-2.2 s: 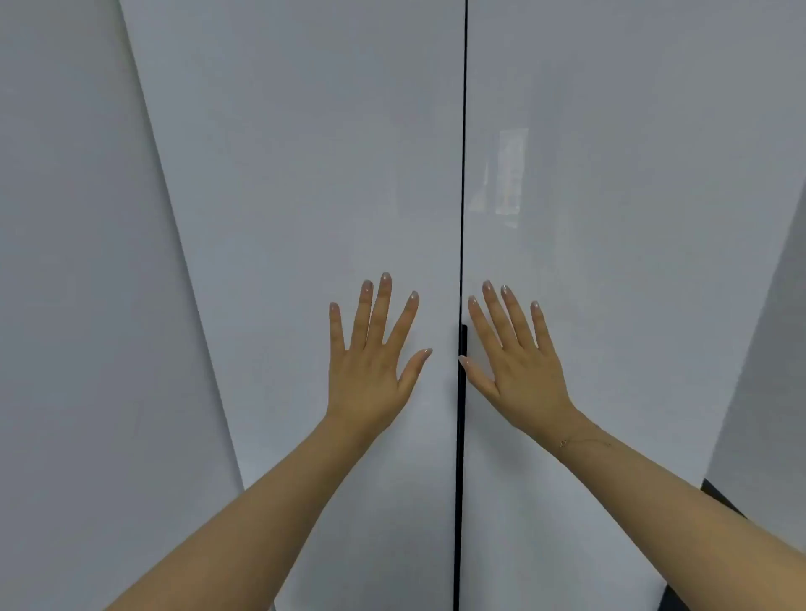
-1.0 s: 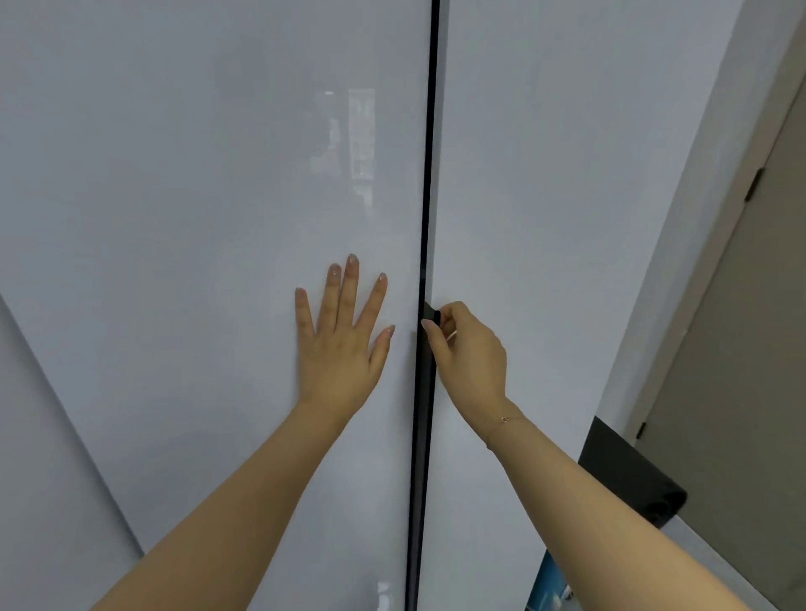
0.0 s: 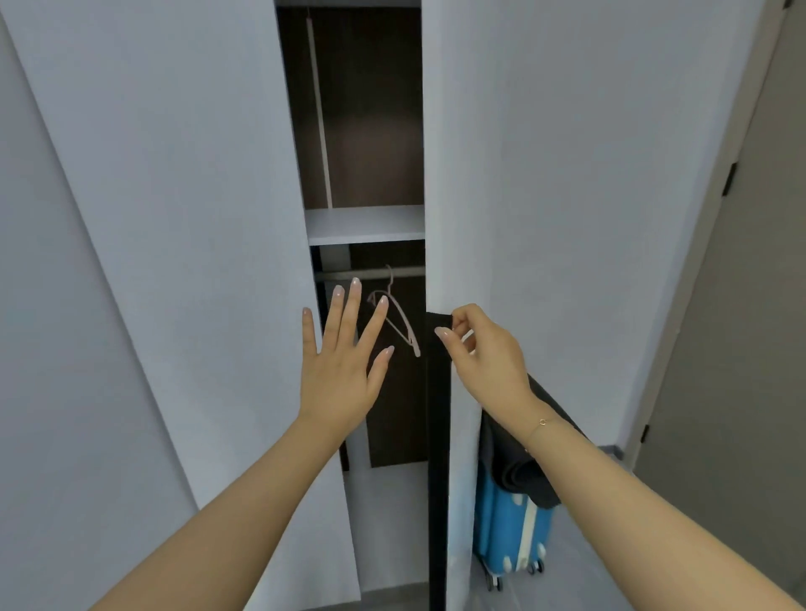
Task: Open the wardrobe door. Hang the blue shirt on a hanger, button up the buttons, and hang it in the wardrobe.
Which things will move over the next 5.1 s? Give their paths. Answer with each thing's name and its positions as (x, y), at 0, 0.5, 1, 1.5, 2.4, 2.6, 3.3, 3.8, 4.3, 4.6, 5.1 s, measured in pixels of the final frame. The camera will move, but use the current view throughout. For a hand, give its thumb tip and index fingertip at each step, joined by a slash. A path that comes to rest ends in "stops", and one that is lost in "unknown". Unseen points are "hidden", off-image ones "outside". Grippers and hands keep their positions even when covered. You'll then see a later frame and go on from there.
white wardrobe door with black handle: (458, 290) (531, 305) (544, 258) (544, 258) (544, 258) (544, 258) hidden hidden hidden hidden hidden
plain white wardrobe door: (208, 290) (208, 290) (208, 290) (208, 290) (188, 212) (155, 236) (18, 296) (29, 337) (29, 337) (29, 337) hidden
left hand: (385, 347)/(376, 297) (463, 352)/(457, 302) (365, 294)/(364, 256) (324, 220)/(311, 182) (278, 228)/(251, 165) (235, 238)/(193, 166) outside outside outside unknown
right hand: (440, 327)/(450, 329) (602, 334)/(605, 318) (413, 297)/(418, 246) (358, 245)/(356, 208) (307, 238)/(302, 202) (269, 256)/(264, 215) (95, 308)/(71, 249) (95, 362)/(76, 301) outside unknown

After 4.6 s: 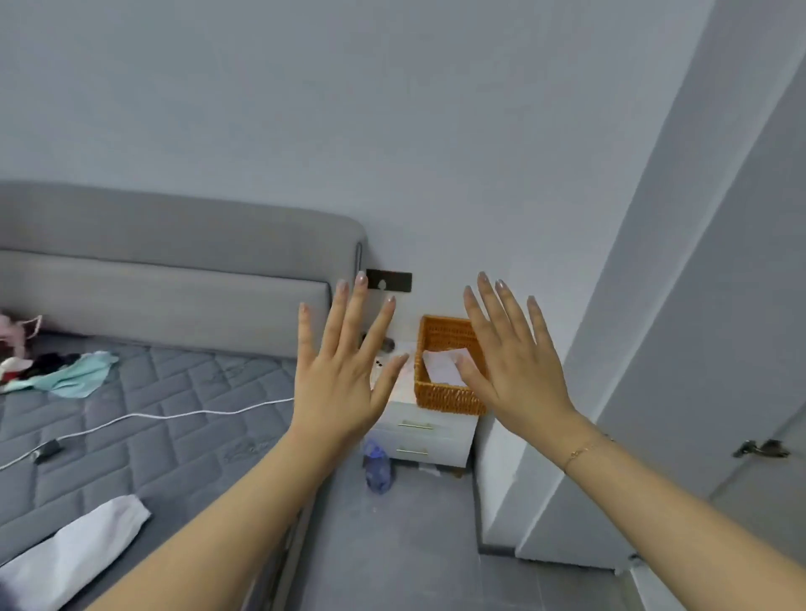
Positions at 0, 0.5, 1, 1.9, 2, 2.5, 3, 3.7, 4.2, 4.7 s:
left hand: (400, 354)/(385, 296) (0, 507)/outside outside outside outside outside outside outside outside outside
right hand: (457, 350)/(471, 291) (55, 473)/(63, 418) outside outside outside (103, 553)/(104, 556) (197, 540)/(193, 541) (101, 551)/(86, 537) outside (10, 582)/(24, 579)

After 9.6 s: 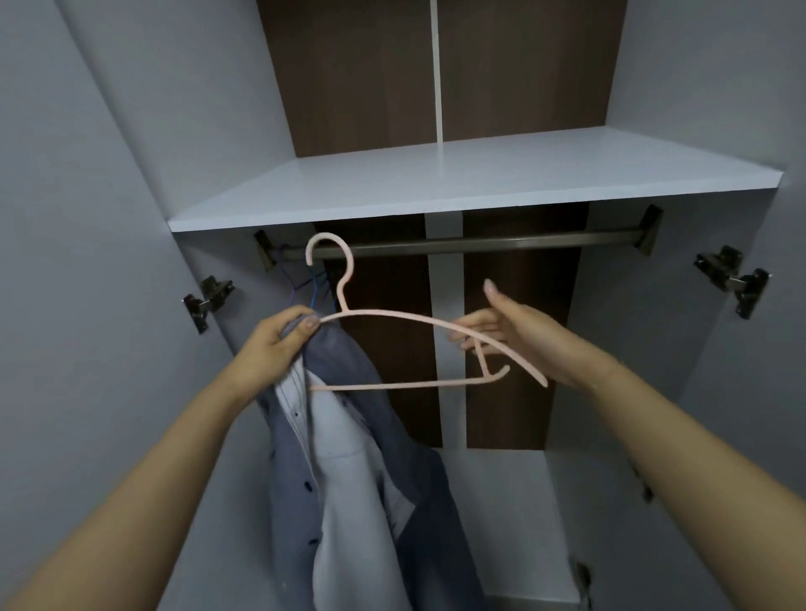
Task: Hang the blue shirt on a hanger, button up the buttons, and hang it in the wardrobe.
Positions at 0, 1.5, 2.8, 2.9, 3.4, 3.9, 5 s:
blue button-up shirt: (365, 491) (416, 484) (412, 298) (418, 227) (461, 102) (459, 194) (473, 183)
pink plastic hanger: (371, 346) (394, 350) (431, 48) outside outside (457, 126) (452, 115)
left hand: (318, 318)/(325, 332) (360, 329)/(361, 332) (358, 9)/(364, 21) outside outside (431, 113)/(428, 128) (462, 132)/(476, 127)
right hand: (479, 291)/(450, 328) (462, 321)/(451, 329) (483, 32)/(484, 27) outside outside (471, 117)/(483, 124) (510, 115)/(509, 124)

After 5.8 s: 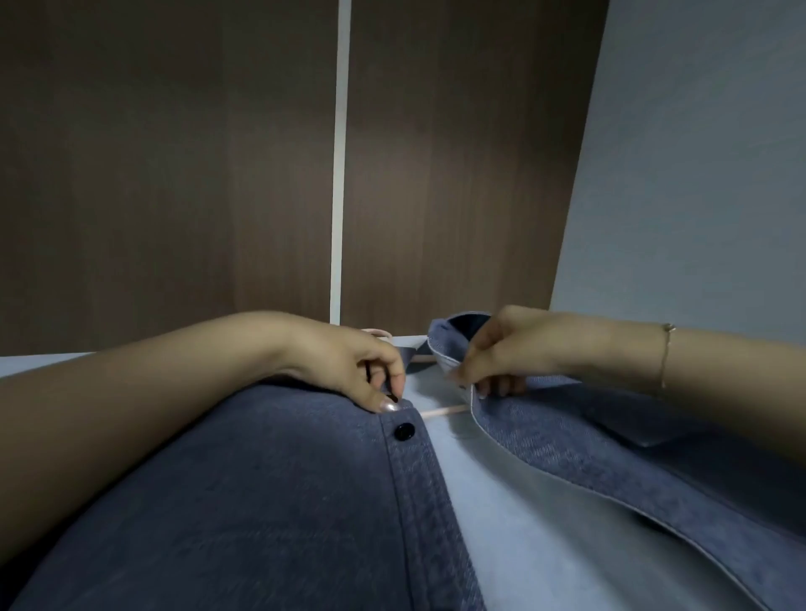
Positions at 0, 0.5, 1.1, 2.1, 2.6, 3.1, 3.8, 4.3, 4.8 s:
blue button-up shirt: (441, 491) (443, 500) (437, 546) (458, 560) (452, 566) (447, 560) (445, 566) (448, 565) (443, 571)
left hand: (395, 405)/(404, 394) (385, 443)/(416, 412) (423, 442)/(371, 458) (432, 424)/(429, 432) (423, 422)/(423, 428) (418, 403)/(428, 410) (436, 430)/(418, 437) (410, 426)/(420, 446) (419, 426)/(403, 434)
right hand: (448, 378)/(470, 391) (431, 341)/(438, 346) (438, 410)/(475, 423) (460, 365)/(479, 389) (445, 424)/(457, 443) (438, 409)/(436, 411) (423, 442)/(433, 446) (424, 434)/(440, 442) (441, 424)/(444, 445)

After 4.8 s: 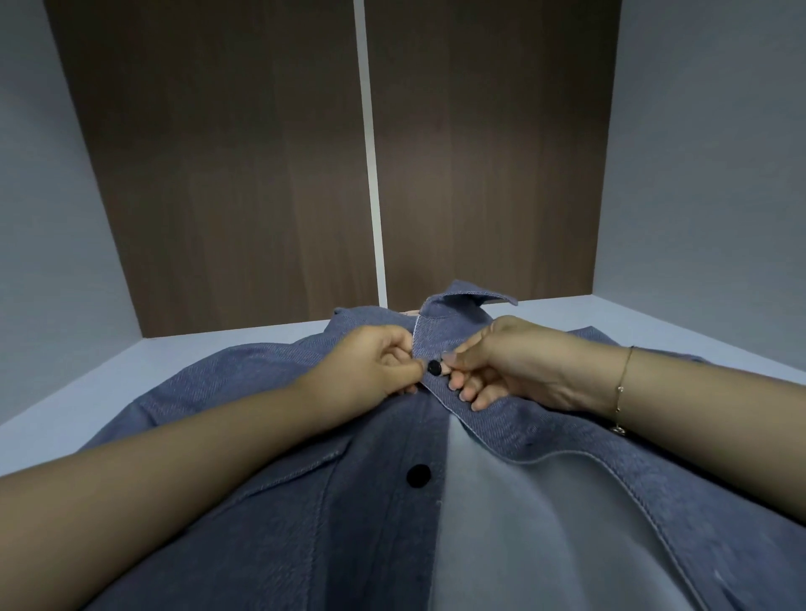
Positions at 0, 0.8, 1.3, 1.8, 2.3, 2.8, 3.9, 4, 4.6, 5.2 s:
blue button-up shirt: (441, 466) (442, 578) outside (494, 567) (494, 583) (489, 607) outside outside outside hidden
left hand: (425, 366)/(413, 372) (448, 512)/(431, 470) (491, 430)/(450, 448) (476, 434)/(478, 457) (472, 457)/(479, 463) (471, 469)/(482, 472) (482, 451)/(456, 416) (483, 449)/(446, 407) outside unknown
right hand: (440, 364)/(439, 377) (576, 468)/(588, 462) (539, 328)/(536, 352) (522, 433)/(504, 451) (499, 447)/(477, 466) (518, 498)/(478, 483) (553, 512)/(561, 534) outside outside unknown

